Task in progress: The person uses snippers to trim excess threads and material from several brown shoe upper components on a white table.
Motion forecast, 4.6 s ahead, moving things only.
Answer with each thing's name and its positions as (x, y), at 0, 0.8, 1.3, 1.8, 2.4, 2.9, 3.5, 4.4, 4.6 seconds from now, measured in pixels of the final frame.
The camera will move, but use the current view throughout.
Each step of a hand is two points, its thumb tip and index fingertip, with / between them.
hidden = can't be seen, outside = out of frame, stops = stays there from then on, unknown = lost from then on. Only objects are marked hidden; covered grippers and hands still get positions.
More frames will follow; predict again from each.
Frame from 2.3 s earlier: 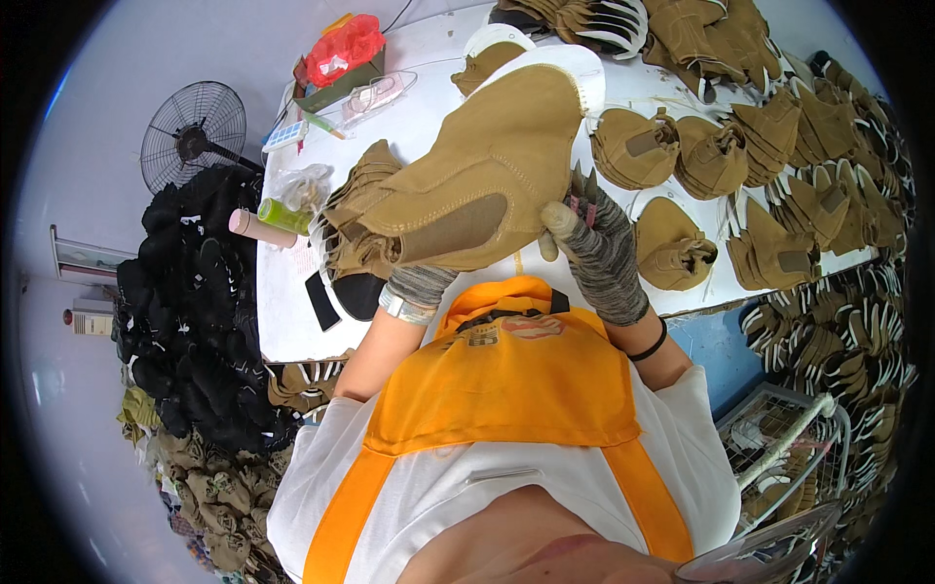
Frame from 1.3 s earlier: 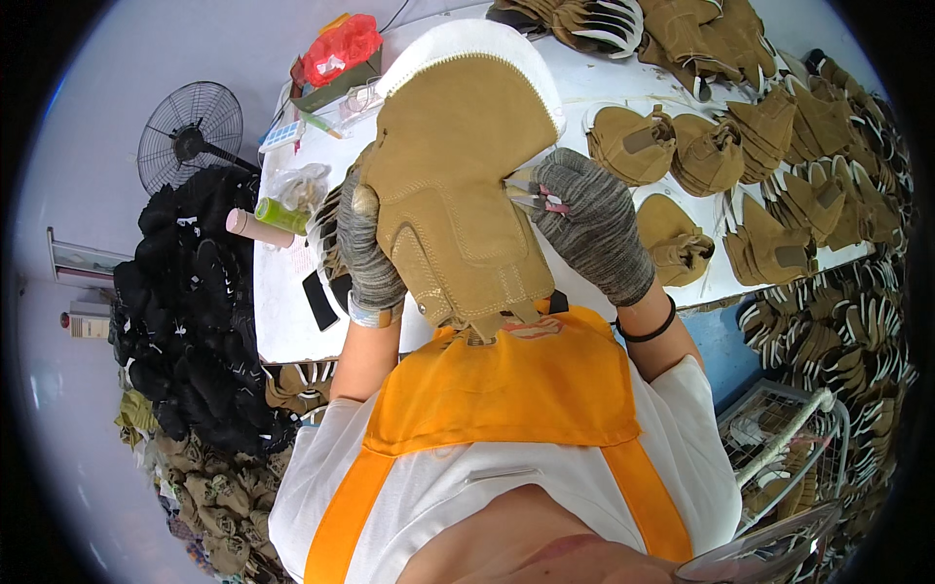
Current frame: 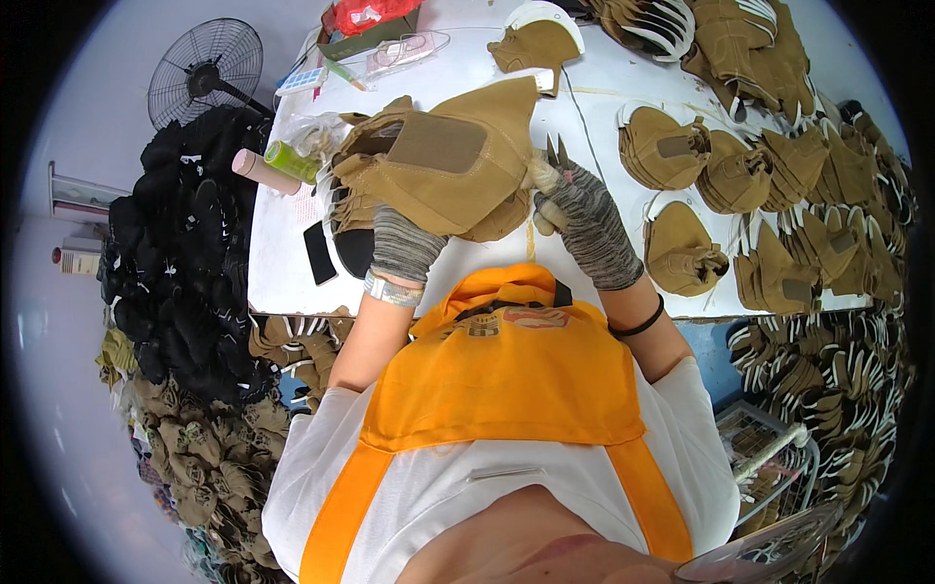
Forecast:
brown shoe upper with white toe edge: (446, 158) (476, 186) (490, 188) (490, 187) (489, 170) (493, 174) (484, 167) (464, 162) (467, 163)
brown shoe upper with white toe edge: (535, 42) (535, 42) (535, 42) (535, 42) (535, 42) (535, 42) (535, 47) (500, 49) (497, 54)
small thread snippers with pink handle: (560, 161) (533, 176) (551, 189) (503, 170) (501, 184) (527, 129) (545, 90) (567, 20) (591, 18)
left hand: (469, 191)/(456, 144) (423, 193)/(435, 185) (435, 199)/(440, 198) (469, 173)/(466, 171) (462, 190)/(462, 179) (452, 175)/(458, 166) (455, 176)/(461, 172) (472, 175)/(475, 169) (472, 162)/(465, 153)
right hand: (539, 169)/(519, 173) (532, 177)/(531, 188) (540, 194)/(543, 201) (489, 169)/(500, 158) (487, 183)/(490, 170) (563, 123)/(553, 125) (548, 99)/(544, 87) (539, 20)/(550, 17) (553, 13)/(563, 15)

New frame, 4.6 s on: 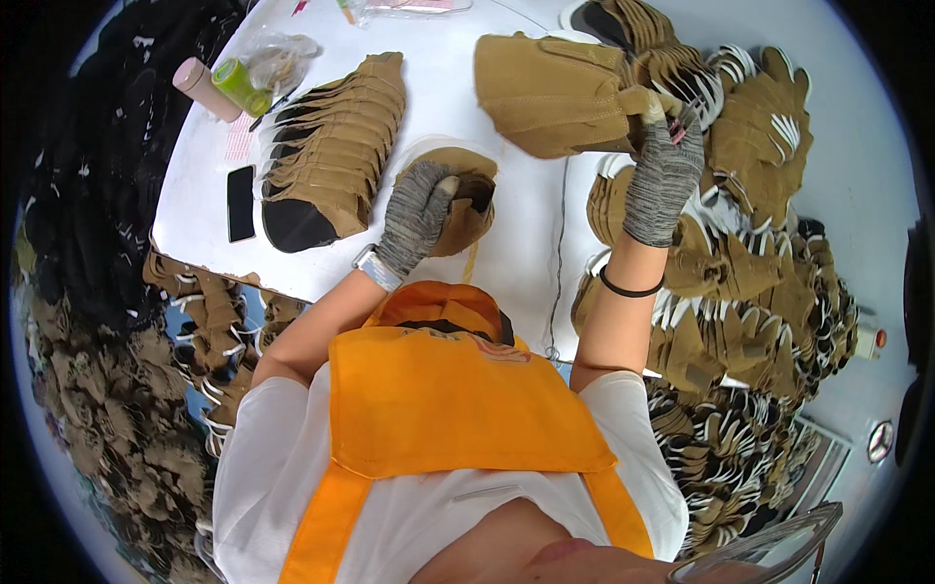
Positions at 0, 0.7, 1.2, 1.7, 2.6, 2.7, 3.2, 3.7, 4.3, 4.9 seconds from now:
brown shoe upper with white toe edge: (457, 197) (396, 221) stops
brown shoe upper with white toe edge: (558, 96) (589, 177) (575, 181) (557, 221) (600, 282) (599, 287) (562, 354) (563, 339) (585, 238) (550, 230)
small thread snippers with pink handle: (681, 127) (669, 273) (622, 326) (655, 381) (650, 404) (649, 407) (646, 420) (659, 422) (665, 395) (639, 381)
left hand: (456, 187)/(451, 170) (603, 256)/(587, 186) (564, 280)/(573, 217) (539, 302)/(556, 244) (557, 332)/(581, 276) (554, 336)/(576, 280) (518, 203)/(577, 259) (520, 244)/(559, 243) (498, 300)/(534, 209) (459, 205)/(526, 178)
right hand: (652, 99)/(651, 96) (652, 234)/(684, 215) (562, 306)/(637, 276) (622, 331)/(659, 319) (662, 364)/(666, 358) (686, 377)/(684, 360) (632, 390)/(659, 383) (658, 372)/(683, 365) (658, 367)/(673, 345) (616, 357)/(653, 324)

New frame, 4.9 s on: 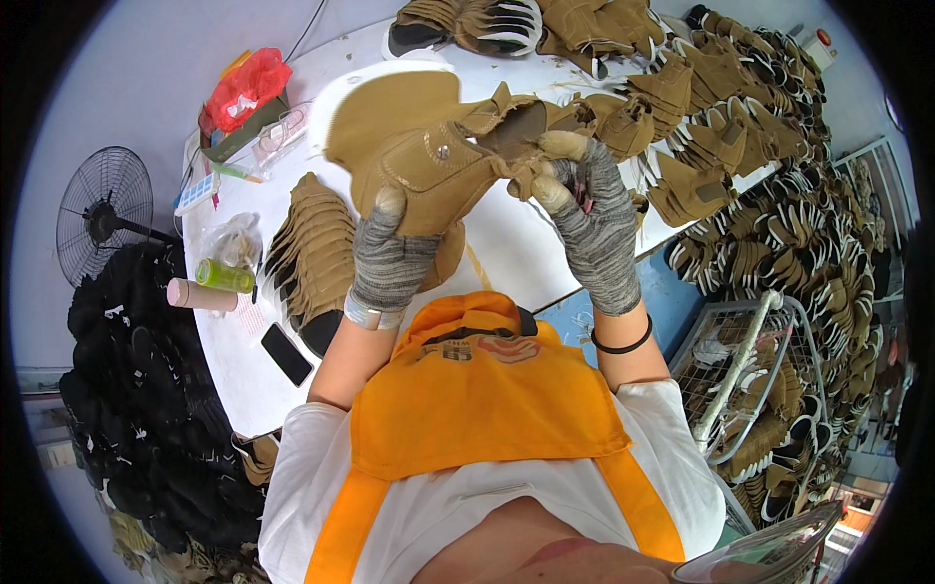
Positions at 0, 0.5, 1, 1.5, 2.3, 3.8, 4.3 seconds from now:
brown shoe upper with white toe edge: (424, 153) (501, 172) (431, 170) (407, 180) (417, 178) (413, 191) (413, 188)
small thread snippers with pink handle: (576, 182) (561, 206) (535, 224) (526, 222) (581, 155) (484, 196) (487, 203)
left hand: (381, 188)/(419, 156) (495, 222)/(523, 224) (476, 219)/(485, 196) (472, 225)/(468, 206) (469, 249)/(472, 217) (469, 241)/(480, 214) (477, 226)/(471, 218)
right hand: (538, 181)/(545, 146) (532, 193)/(539, 172) (502, 219)/(514, 204) (509, 213)/(497, 185) (554, 148)/(543, 149) (488, 207)/(489, 198) (496, 211)/(491, 203)

